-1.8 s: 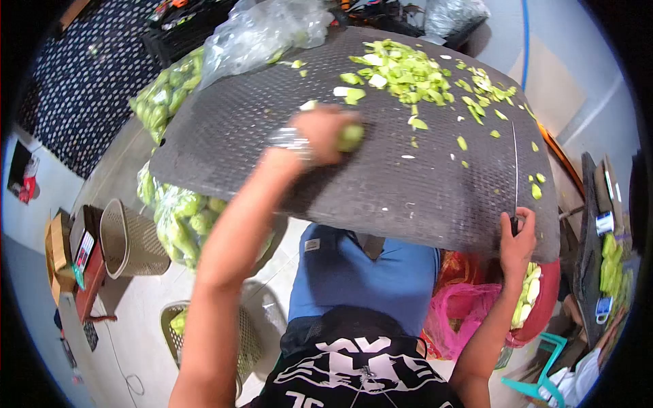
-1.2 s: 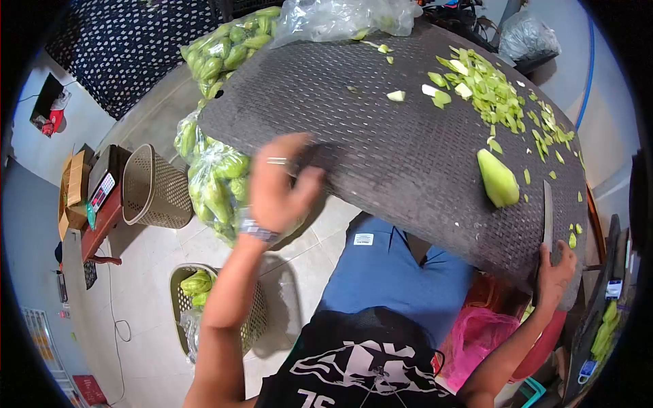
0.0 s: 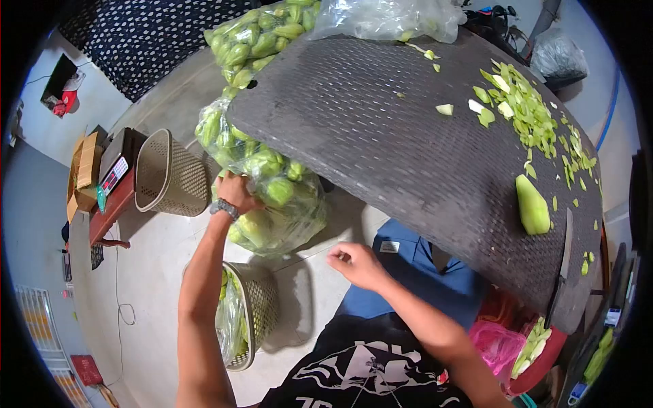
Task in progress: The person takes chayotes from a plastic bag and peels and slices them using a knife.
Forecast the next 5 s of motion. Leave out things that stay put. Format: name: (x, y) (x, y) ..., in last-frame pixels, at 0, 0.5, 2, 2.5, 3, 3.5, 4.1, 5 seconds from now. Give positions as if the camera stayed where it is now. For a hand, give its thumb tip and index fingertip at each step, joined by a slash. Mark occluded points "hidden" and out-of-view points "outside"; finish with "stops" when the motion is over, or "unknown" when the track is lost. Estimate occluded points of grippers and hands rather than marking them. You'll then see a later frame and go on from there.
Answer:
kitchen knife with black handle: (563, 267) (563, 267) (563, 267) (563, 267) (563, 267) (563, 267) (566, 260) (568, 162)
clear plastic bag of chayotes: (273, 204) (290, 238) (307, 256) (307, 259) (323, 272) (321, 272) (326, 275) (326, 275)
peeled chayote: (533, 206) (533, 206) (533, 206) (533, 206) (533, 206) (533, 206) (531, 211) (533, 160)
left hand: (261, 204)/(248, 181) (292, 263)/(275, 256) (322, 265)/(293, 257) (311, 251)/(285, 246) (312, 279)/(304, 260) (324, 280)/(315, 272) (528, 222)/(562, 207) (556, 135)/(551, 136)
right hand: (327, 257)/(331, 258) (296, 232)/(293, 263) (310, 246)/(329, 240) (318, 242)/(328, 220) (346, 263)/(356, 250) (393, 315)/(402, 300) (558, 279)/(574, 272) (569, 163)/(551, 169)

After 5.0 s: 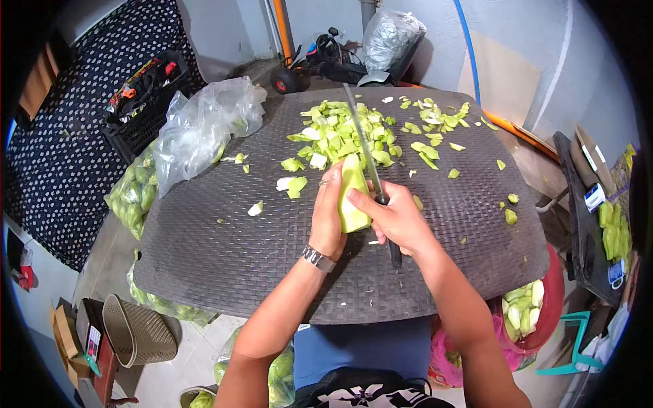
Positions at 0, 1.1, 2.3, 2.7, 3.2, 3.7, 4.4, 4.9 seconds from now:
kitchen knife with black handle: (373, 175) (313, 218) (316, 216) (322, 220) (314, 214) (309, 207) (349, 231) (385, 257)
peeled chayote: (353, 194) (320, 186) (324, 191) (324, 197) (325, 199) (317, 197) (351, 230) (368, 252)
left hand: (333, 170)/(347, 162) (290, 169)/(309, 158) (291, 170)/(311, 162) (295, 168)/(315, 163) (288, 170)/(310, 162) (281, 177)/(297, 169) (239, 180)/(237, 158) (404, 204)/(407, 175)
right hand: (350, 192)/(355, 199) (321, 239)/(334, 172) (328, 230)/(332, 172) (335, 236)/(335, 179) (332, 227)/(333, 178) (333, 221)/(349, 216) (373, 252)/(384, 249) (393, 266)/(398, 270)

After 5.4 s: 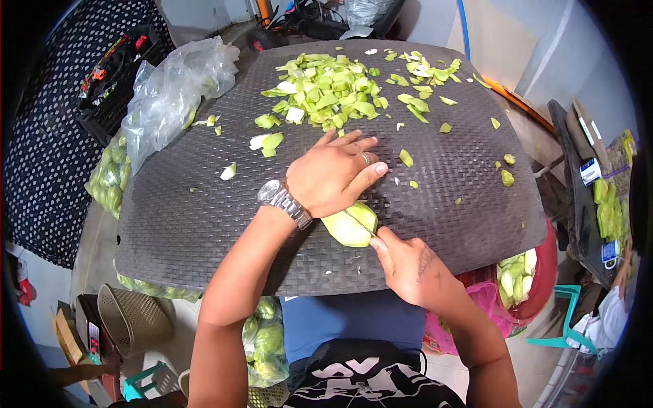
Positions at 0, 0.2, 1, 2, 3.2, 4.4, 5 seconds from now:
kitchen knife with black handle: (362, 224) (367, 228) (364, 231) (395, 221) (351, 210) (342, 217) (345, 215)
peeled chayote: (349, 222) (351, 221) (329, 234) (316, 198) (309, 201) (311, 211) (316, 212)
left hand: (378, 171)/(372, 161) (377, 173)/(376, 166) (337, 217)/(301, 195) (278, 168)/(328, 168) (273, 176)/(314, 167) (274, 182)/(325, 171) (276, 181)/(330, 177)
right hand: (377, 247)/(384, 244) (377, 249)/(388, 248) (379, 236)/(391, 258) (399, 249)/(392, 249) (349, 240)/(353, 240) (342, 248)/(350, 246) (344, 251)/(353, 244)

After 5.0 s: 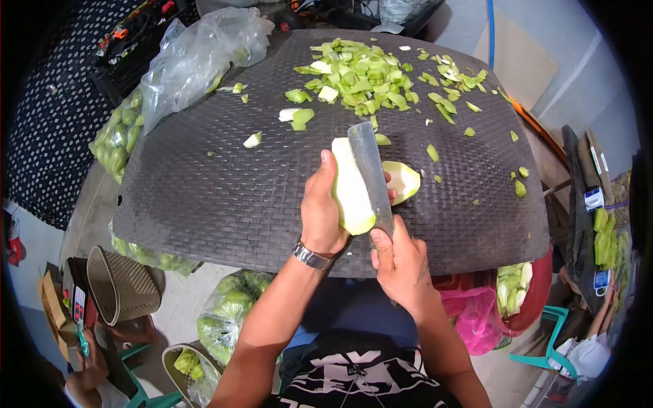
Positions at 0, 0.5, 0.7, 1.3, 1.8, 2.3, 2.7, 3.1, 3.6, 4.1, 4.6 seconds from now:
kitchen knife with black handle: (377, 196) (388, 191) (416, 185) (373, 136) (351, 162) (386, 189) (379, 186) (378, 185) (371, 183) (367, 178) (386, 183)
peeled chayote: (352, 189) (363, 180) (337, 166) (336, 115) (336, 118) (326, 121) (327, 121) (325, 122) (321, 119) (319, 113) (326, 125)
left hand: (317, 151)/(368, 156) (333, 141)/(374, 153) (304, 136)/(345, 145) (286, 86)/(351, 86) (278, 96)/(343, 94) (269, 92)/(330, 95) (271, 97)/(333, 96) (266, 105)/(329, 93) (272, 100)/(326, 92) (269, 101)/(319, 86) (294, 92)/(329, 100)
right hand: (373, 232)/(380, 227) (394, 224)/(397, 230) (406, 226)/(407, 233) (370, 158)/(401, 147) (348, 181)/(382, 154) (390, 208)/(416, 204) (378, 205)/(407, 202) (373, 202)/(406, 209) (364, 199)/(399, 210) (359, 194)/(396, 201) (425, 201)/(424, 208)

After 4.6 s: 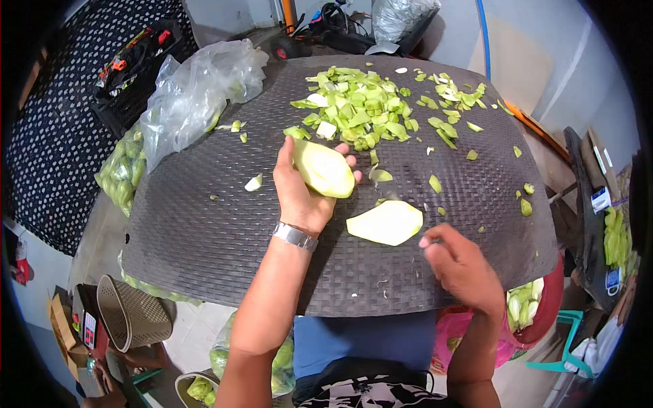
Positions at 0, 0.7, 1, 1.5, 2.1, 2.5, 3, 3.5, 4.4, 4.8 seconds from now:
kitchen knife with black handle: (387, 227) (413, 232) (414, 244) (401, 244) (405, 249) (399, 245) (389, 263) (404, 238) (367, 180) (384, 179)
peeled chayote: (323, 169) (359, 189) (362, 200) (363, 189) (363, 193) (361, 190) (360, 177) (342, 177) (349, 194) (367, 191)
left hand: (289, 138)/(325, 143) (348, 143)/(380, 161) (366, 154)/(388, 177) (342, 145)/(380, 162) (347, 145)/(377, 161) (332, 149)/(371, 157) (338, 146)/(363, 146) (319, 138)/(346, 140) (332, 151)/(358, 148) (357, 153)/(383, 163)
right hand: (426, 244)/(426, 247) (420, 258)/(423, 220) (424, 266)/(424, 226) (410, 265)/(409, 231) (415, 273)/(413, 240) (407, 272)/(408, 241) (390, 267)/(382, 237) (405, 258)/(405, 238) (368, 198)/(384, 179) (375, 202)/(381, 205)

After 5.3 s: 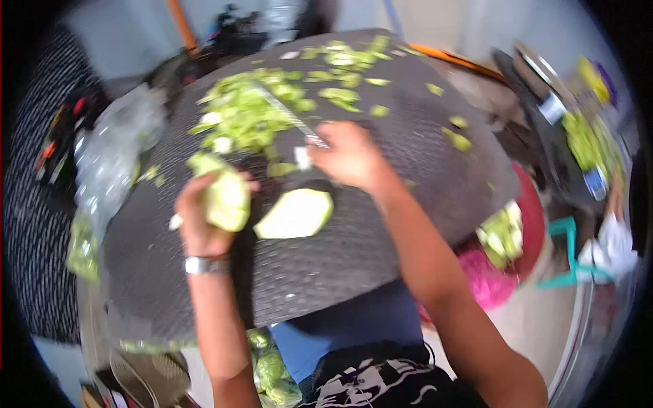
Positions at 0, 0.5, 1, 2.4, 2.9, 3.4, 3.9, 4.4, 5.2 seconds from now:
kitchen knife with black handle: (311, 135) (359, 178) (314, 142) (317, 141) (316, 143) (317, 150) (328, 159) (328, 159) (336, 146)
peeled chayote: (222, 194) (336, 151) hidden hidden hidden hidden hidden hidden hidden
peeled chayote half: (296, 214) (296, 214) (296, 214) (305, 196) (302, 195) (300, 192) (301, 191) (305, 192) (263, 186)
left hand: (210, 175)/(227, 166) (338, 141)/(341, 130) (531, 209)/(522, 188) (324, 216)/(296, 179) (322, 211)/(291, 181) (316, 204)/(286, 177) (316, 203)/(285, 178) (318, 211)/(286, 180) (276, 181)/(266, 158)
right hand: (311, 152)/(315, 151) (325, 155)/(332, 139) (327, 153)/(333, 137) (322, 155)/(335, 136) (324, 158)/(335, 139) (326, 155)/(344, 132) (319, 385)/(332, 372) (270, 397)/(271, 374) (348, 158)/(360, 139)

